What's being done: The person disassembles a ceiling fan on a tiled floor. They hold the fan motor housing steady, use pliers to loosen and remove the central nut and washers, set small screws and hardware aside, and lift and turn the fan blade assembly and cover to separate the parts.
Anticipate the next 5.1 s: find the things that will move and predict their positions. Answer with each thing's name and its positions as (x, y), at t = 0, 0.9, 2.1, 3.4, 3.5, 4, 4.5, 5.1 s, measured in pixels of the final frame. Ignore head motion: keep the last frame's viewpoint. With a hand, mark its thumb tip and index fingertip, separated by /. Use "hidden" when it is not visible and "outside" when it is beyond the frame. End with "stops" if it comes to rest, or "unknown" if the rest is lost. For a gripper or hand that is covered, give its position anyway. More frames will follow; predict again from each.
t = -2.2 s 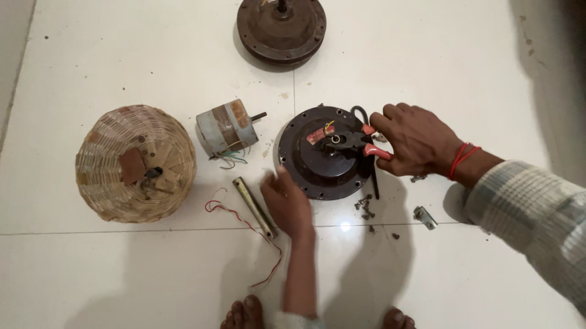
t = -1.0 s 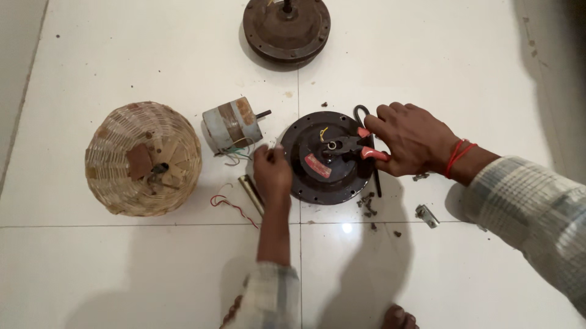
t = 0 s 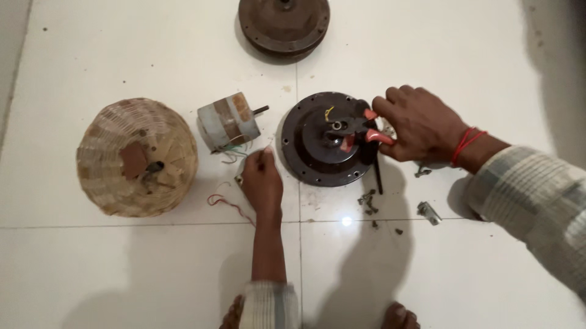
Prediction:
left hand: (269, 147)/(267, 151) (327, 173)/(340, 194) (276, 149)/(275, 157) (291, 146)/(292, 151) (300, 160)/(303, 170) (298, 172)/(303, 187) (293, 140)/(288, 146) (295, 155)/(301, 169)

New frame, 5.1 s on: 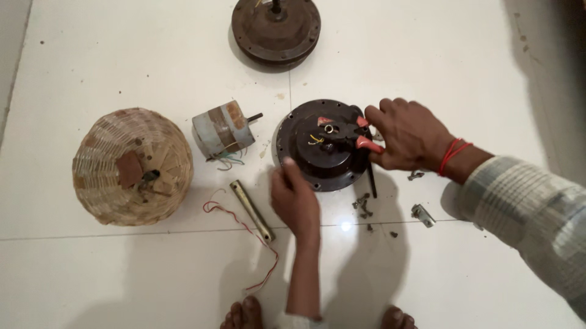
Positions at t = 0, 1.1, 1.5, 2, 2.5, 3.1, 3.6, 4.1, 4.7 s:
left hand: (291, 160)/(297, 174) (258, 159)/(253, 164) (280, 138)/(276, 144) (343, 181)/(354, 189) (285, 135)/(278, 141) (355, 184)/(354, 183) (287, 133)/(286, 137) (331, 178)/(330, 182) (283, 130)/(275, 134)
right hand: (368, 151)/(379, 123) (363, 152)/(374, 122) (361, 153)/(370, 120) (359, 146)/(378, 121) (355, 145)/(376, 119) (366, 148)/(382, 121) (361, 145)/(381, 122) (359, 147)/(374, 119) (359, 150)/(370, 121)

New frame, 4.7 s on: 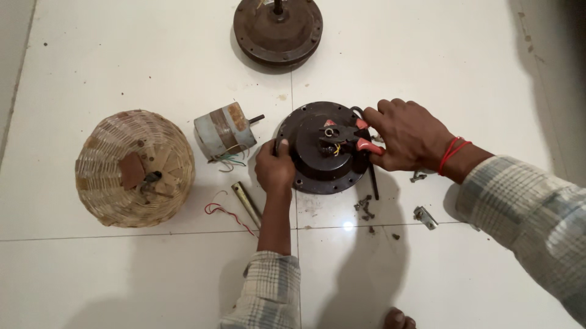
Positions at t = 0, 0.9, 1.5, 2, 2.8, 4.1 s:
left hand: (285, 131)/(277, 135) (272, 134)/(263, 141) (360, 187)/(361, 192) (276, 136)/(260, 134) (329, 179)/(326, 178) (305, 155)/(302, 155)
right hand: (361, 152)/(372, 122) (362, 146)/(380, 122) (364, 150)/(376, 122) (361, 154)/(374, 123) (361, 147)/(372, 119) (354, 142)/(376, 119)

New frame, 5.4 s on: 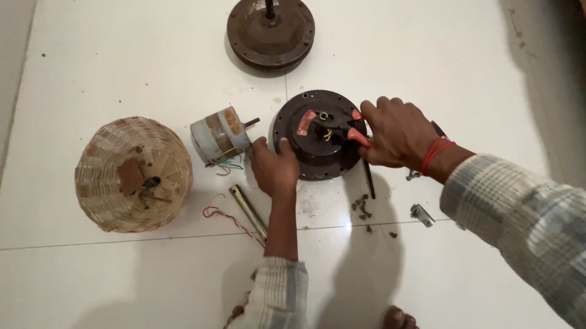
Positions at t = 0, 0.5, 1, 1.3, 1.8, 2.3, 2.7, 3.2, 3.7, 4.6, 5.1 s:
dark round fan motor housing with red label: (319, 135) (320, 138) (326, 137) (324, 137) (326, 144) (327, 141) (325, 142) (331, 137) (330, 141) (326, 142) (324, 141)
red-handled pliers: (349, 124) (351, 125) (358, 127) (356, 125) (358, 131) (359, 130) (357, 130) (361, 128) (361, 132) (356, 131) (355, 132)
left hand: (282, 132)/(260, 132) (288, 143)/(278, 141) (350, 167)/(344, 169) (290, 128)/(271, 131) (315, 168)/(309, 177) (308, 163)/(306, 180) (292, 138)/(284, 147) (369, 186)/(366, 185) (298, 149)/(293, 152) (267, 150)/(264, 153) (287, 143)/(285, 148)
right hand: (345, 138)/(369, 115) (351, 139)/(371, 118) (364, 146)/(381, 121) (358, 146)/(378, 119) (365, 152)/(383, 126) (364, 148)/(382, 125) (361, 152)/(380, 123) (367, 152)/(385, 125) (362, 148)/(383, 127) (360, 150)/(378, 128) (354, 145)/(378, 127)

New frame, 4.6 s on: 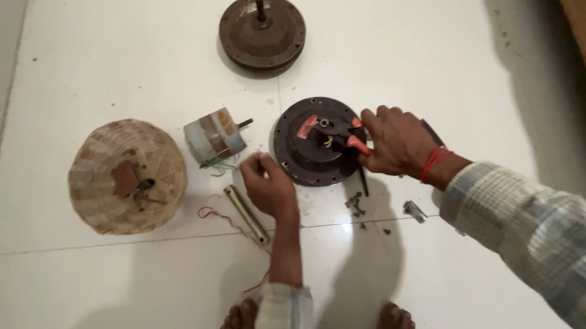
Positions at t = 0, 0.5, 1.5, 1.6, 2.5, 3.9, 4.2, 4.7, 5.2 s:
left hand: (261, 151)/(258, 154) (282, 144)/(279, 149) (284, 141)/(272, 144) (286, 144)/(275, 146) (281, 132)/(256, 131) (278, 158)/(272, 157) (371, 192)/(372, 185) (273, 132)/(262, 130) (301, 172)/(276, 171)
right hand: (353, 148)/(370, 127) (347, 144)/(370, 126) (351, 143)/(368, 120) (351, 144)/(368, 119) (343, 144)/(363, 121) (351, 157)/(361, 128) (343, 143)/(358, 118) (337, 140)/(358, 117) (341, 148)/(358, 122)

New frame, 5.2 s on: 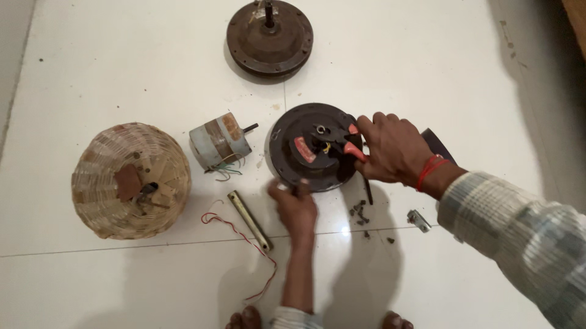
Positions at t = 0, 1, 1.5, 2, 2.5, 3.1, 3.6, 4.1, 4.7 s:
dark round fan motor housing with red label: (315, 147) (312, 149) (315, 147) (308, 152) (311, 152) (310, 153) (310, 154) (300, 157) (304, 153)
red-handled pliers: (345, 138) (340, 138) (346, 138) (338, 143) (341, 140) (340, 145) (340, 143) (329, 147) (334, 144)
left hand: (304, 178)/(279, 176) (280, 162)/(276, 156) (325, 185)/(321, 188) (270, 164)/(255, 163) (284, 173)/(278, 174) (260, 152)/(249, 146) (316, 192)/(315, 196) (253, 162)/(243, 166) (256, 166)/(262, 162)
right hand: (346, 155)/(364, 129) (346, 156)/(360, 128) (347, 156)/(363, 129) (345, 161)/(361, 136) (349, 162)/(360, 129) (344, 162)/(361, 136) (347, 166)/(360, 135) (337, 166)/(350, 137) (338, 166)/(353, 133)

